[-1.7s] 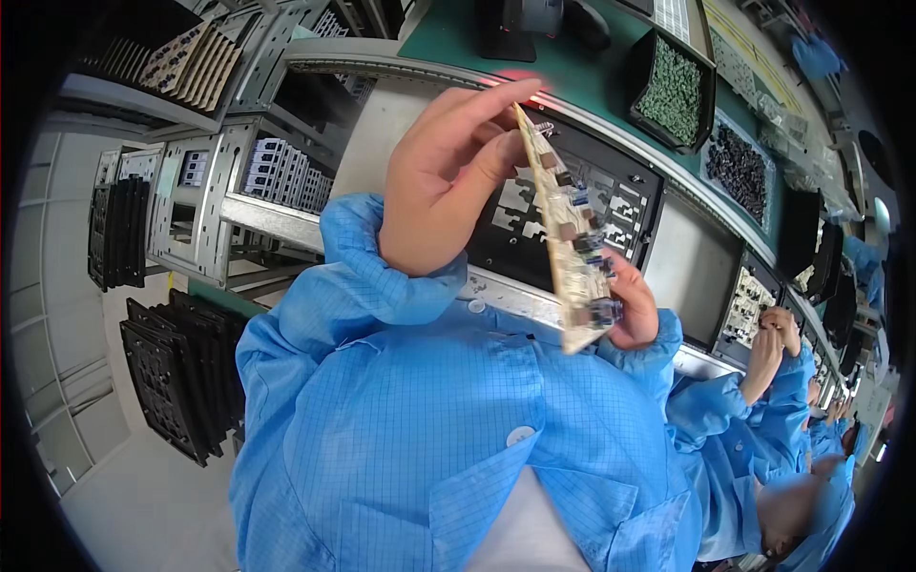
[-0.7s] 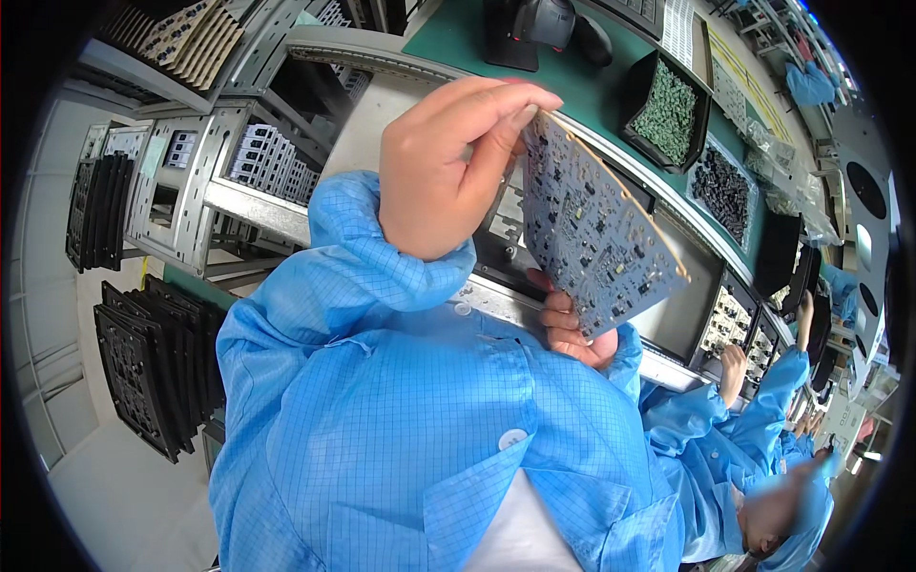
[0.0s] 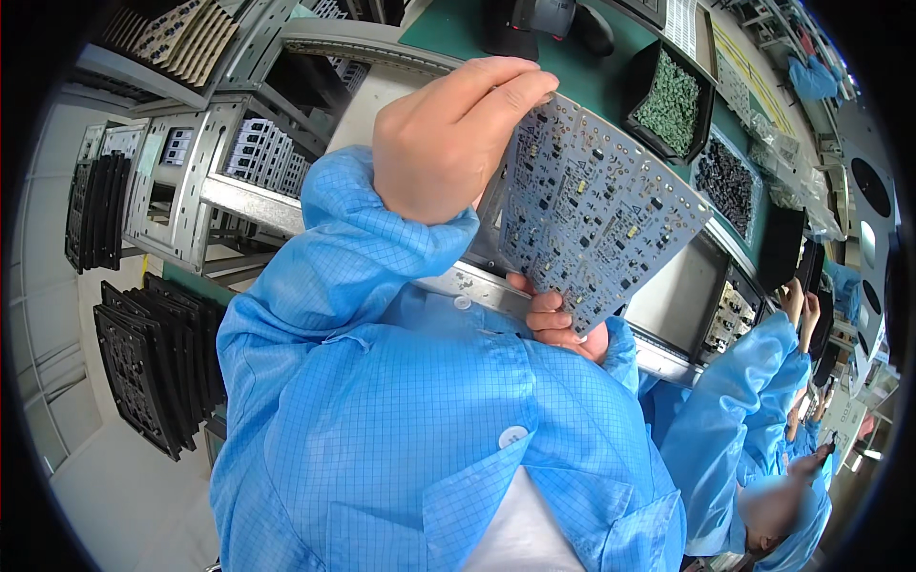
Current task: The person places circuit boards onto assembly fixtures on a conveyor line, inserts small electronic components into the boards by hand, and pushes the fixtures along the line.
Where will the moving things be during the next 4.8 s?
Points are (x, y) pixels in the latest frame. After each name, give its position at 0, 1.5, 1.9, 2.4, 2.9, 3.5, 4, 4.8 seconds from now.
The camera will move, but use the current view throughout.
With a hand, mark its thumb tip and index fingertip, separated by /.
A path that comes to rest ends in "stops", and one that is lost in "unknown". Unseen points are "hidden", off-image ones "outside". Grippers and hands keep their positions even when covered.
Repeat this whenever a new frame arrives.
cream circuit board panel: (594, 212) (598, 199) (579, 211) (564, 211) (588, 222) (578, 226) (576, 226) (567, 214)
small cream board edge scrap: hidden (523, 60) (511, 60) (511, 102) (504, 121) (507, 125) (505, 122) (480, 107)
left hand: (515, 104)/(546, 82) (508, 51)/(520, 42) (500, 53)/(520, 48) (454, 56)/(544, 81) (496, 139)/(511, 104) (488, 130)/(509, 104) (494, 132)/(503, 101) (458, 97)/(458, 90)
right hand: (568, 280)/(507, 281) (557, 275)/(504, 270) (572, 269)/(533, 251) (639, 276)/(648, 241) (647, 288)/(672, 255) (646, 285)/(662, 251) (644, 283)/(658, 250) (634, 276)/(647, 245)

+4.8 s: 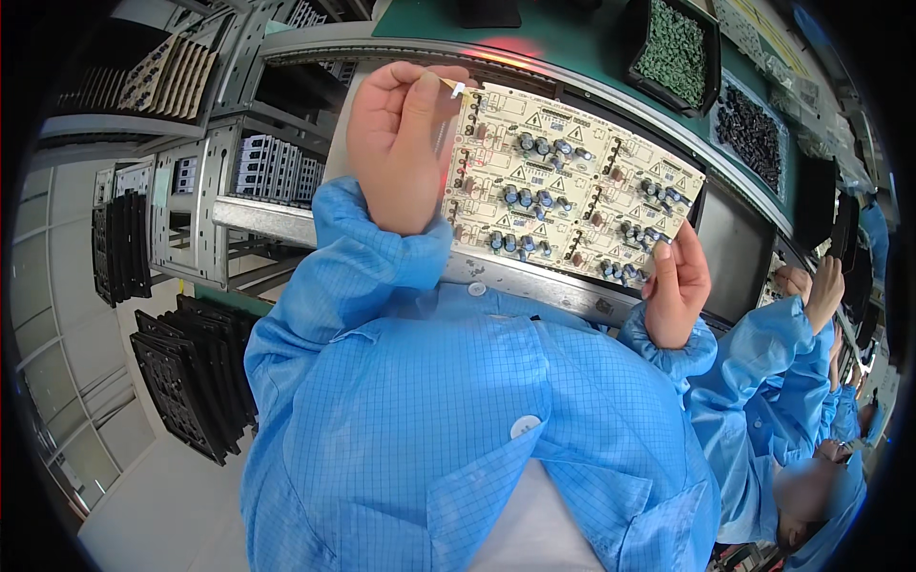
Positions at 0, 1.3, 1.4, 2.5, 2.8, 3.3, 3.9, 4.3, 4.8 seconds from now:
cream circuit board panel: (572, 186) (628, 201) (626, 201) (618, 200) (625, 202) (633, 203) (684, 233) stops
left hand: (426, 81)/(427, 74) (342, 108)/(345, 88) (337, 105)/(342, 84) (566, 231)/(583, 215) (565, 136)/(574, 124) (577, 141)/(584, 131) (578, 239)/(589, 234) (586, 261)/(584, 261) (589, 266)/(586, 266)
right hand: (659, 245)/(671, 209) (692, 237)/(698, 218) (692, 238)/(698, 219) (676, 237)/(690, 218) (679, 234)/(687, 220) (687, 243)/(699, 230) (723, 298)/(740, 288) stops

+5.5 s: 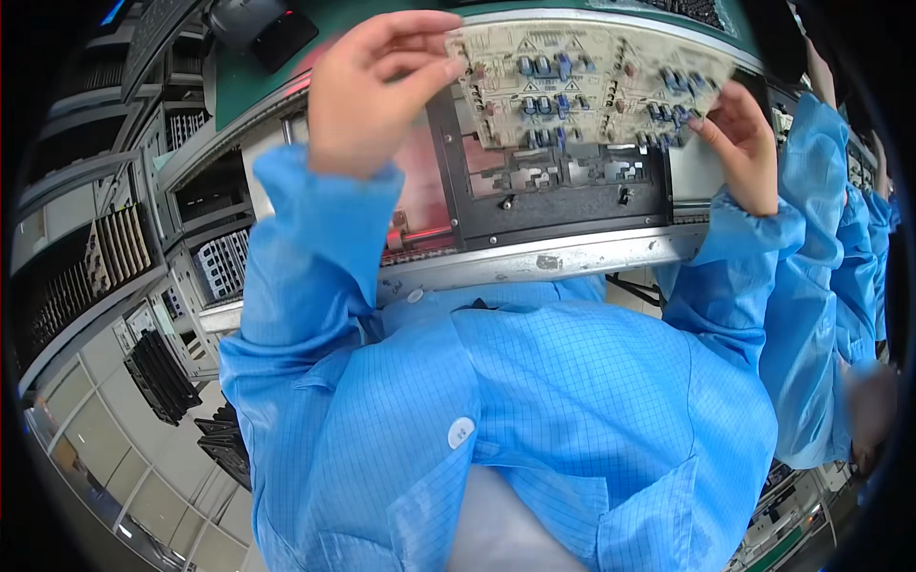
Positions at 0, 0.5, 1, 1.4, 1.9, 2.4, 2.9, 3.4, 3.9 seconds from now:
cream circuit board panel: (590, 86) (613, 112) (577, 126) (544, 122) (538, 127) (547, 129) stops
left hand: (442, 76)/(427, 26) (426, 180)/(415, 188) (453, 181)/(430, 116) (447, 205)/(450, 137) (497, 240)/(503, 167) (497, 241)/(506, 183) (502, 204)/(506, 166) (449, 145)/(431, 102) (467, 94)/(469, 54)
right hand: (692, 124)/(697, 78) (724, 156)/(749, 141) (669, 135)/(667, 102) (648, 138)/(648, 106) (648, 157)/(653, 138) (637, 191)/(642, 155) (627, 200)/(640, 156) (635, 189)/(652, 160) (656, 135)/(657, 116)

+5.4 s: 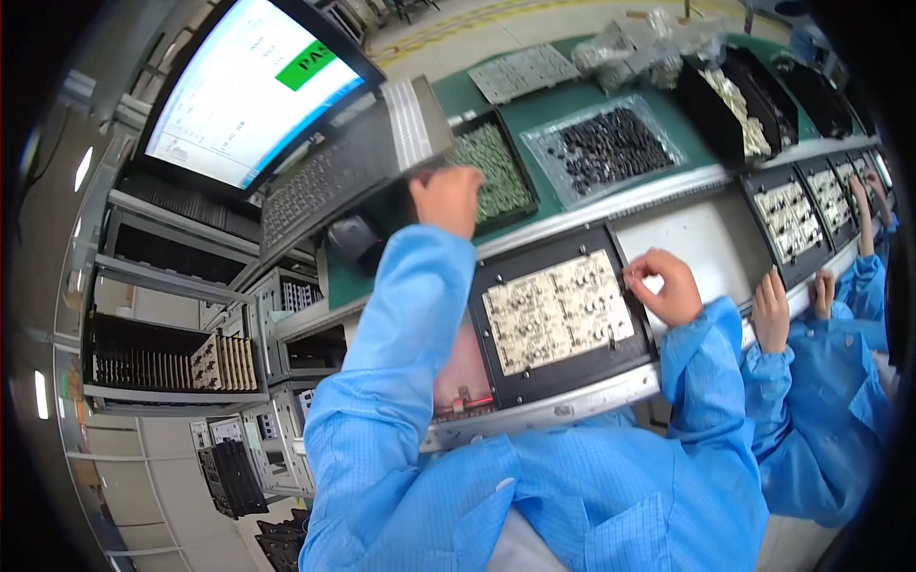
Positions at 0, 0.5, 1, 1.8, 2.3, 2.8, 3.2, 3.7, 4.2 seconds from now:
cream circuit board panel: (558, 310) (558, 310) (558, 310) (558, 310) (558, 310) (558, 310) (558, 310) (597, 299) (662, 269)
black assembly fixture: (558, 315) (558, 315) (558, 315) (558, 315) (558, 315) (558, 315) (558, 315) (597, 304) (663, 275)
small green components: hidden (494, 183) (554, 257) (555, 257) (555, 257) (555, 257) (555, 257) (587, 246) hidden
small green components: hidden hidden hidden hidden hidden (468, 181) (544, 257) (574, 249) hidden
left hand: (476, 181)/(474, 177) (493, 194)/(496, 190) (544, 259)/(548, 255) (527, 260)/(539, 254) (468, 189)/(469, 179) (464, 186)/(464, 181) (534, 258)/(537, 251) (470, 285)/(477, 273) (344, 431)/(329, 419)
right hand: (632, 281)/(630, 273) (637, 277)/(637, 272) (634, 278)/(634, 273) (631, 276)/(631, 271) (620, 293)/(620, 283) (566, 294)/(546, 271) (604, 285)/(593, 264) (521, 419)/(512, 399) (524, 366)/(519, 341)

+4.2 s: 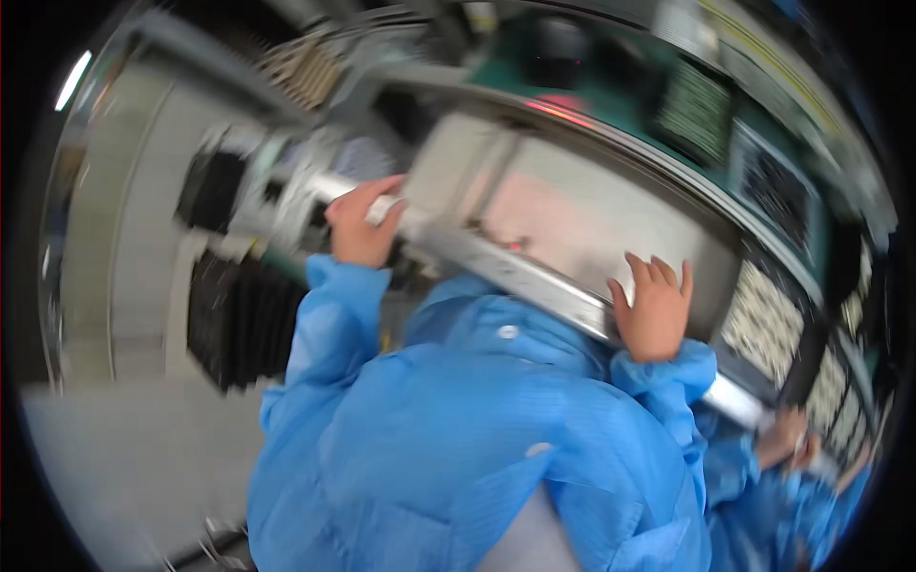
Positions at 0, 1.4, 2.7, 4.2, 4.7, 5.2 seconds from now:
black assembly fixture: hidden (576, 212) (604, 240) stops
cream circuit board panel: hidden hidden (401, 64) (613, 229) (619, 238) (619, 238)
left hand: (399, 206)/(394, 182) (489, 209)/(487, 168) (410, 94)/(408, 94) (529, 235)/(539, 221) (546, 245)/(561, 227) (545, 193)/(557, 165)
right hand: (618, 285)/(633, 262) (628, 287)/(652, 251) (650, 248)/(650, 225) (670, 267)/(683, 234) (632, 304)/(643, 297) (674, 270)/(681, 267)

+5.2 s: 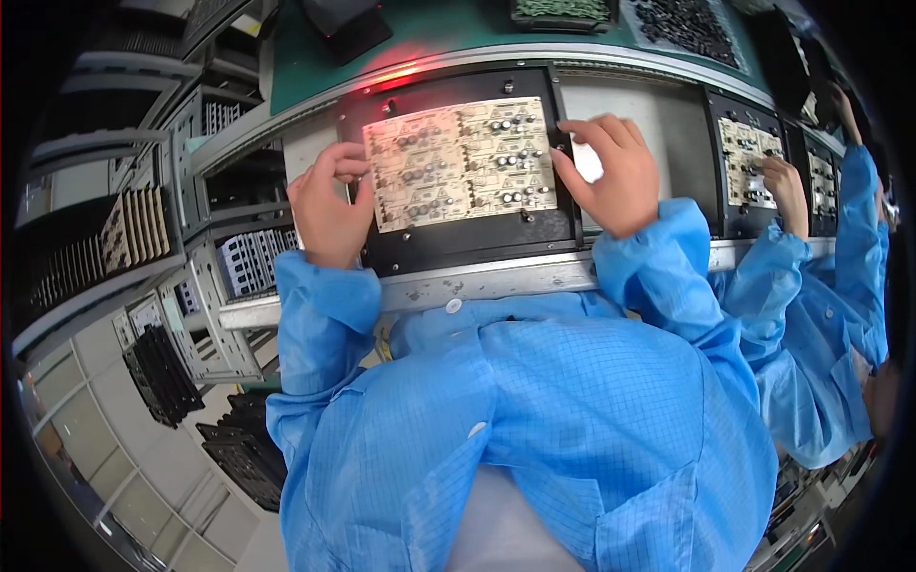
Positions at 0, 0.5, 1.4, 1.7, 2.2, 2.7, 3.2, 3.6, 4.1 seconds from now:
small green components: hidden hidden hidden hidden outside outside (466, 77) (489, 134) (498, 136)
small black capacitors: hidden hidden hidden hidden (625, 4) outside (601, 96) (601, 111) (597, 120)
left hand: (372, 174)/(360, 140) (400, 124)/(398, 113) outside outside outside outside (449, 75)/(459, 70) (478, 139)/(485, 128) (488, 141)/(499, 133)
right hand: (561, 156)/(566, 148) (544, 113)/(534, 89) (607, 12)/(607, 3) (598, 0)/outside (596, 11)/(614, 8) outside (610, 90)/(588, 80) (612, 101)/(585, 95) (606, 107)/(590, 104)

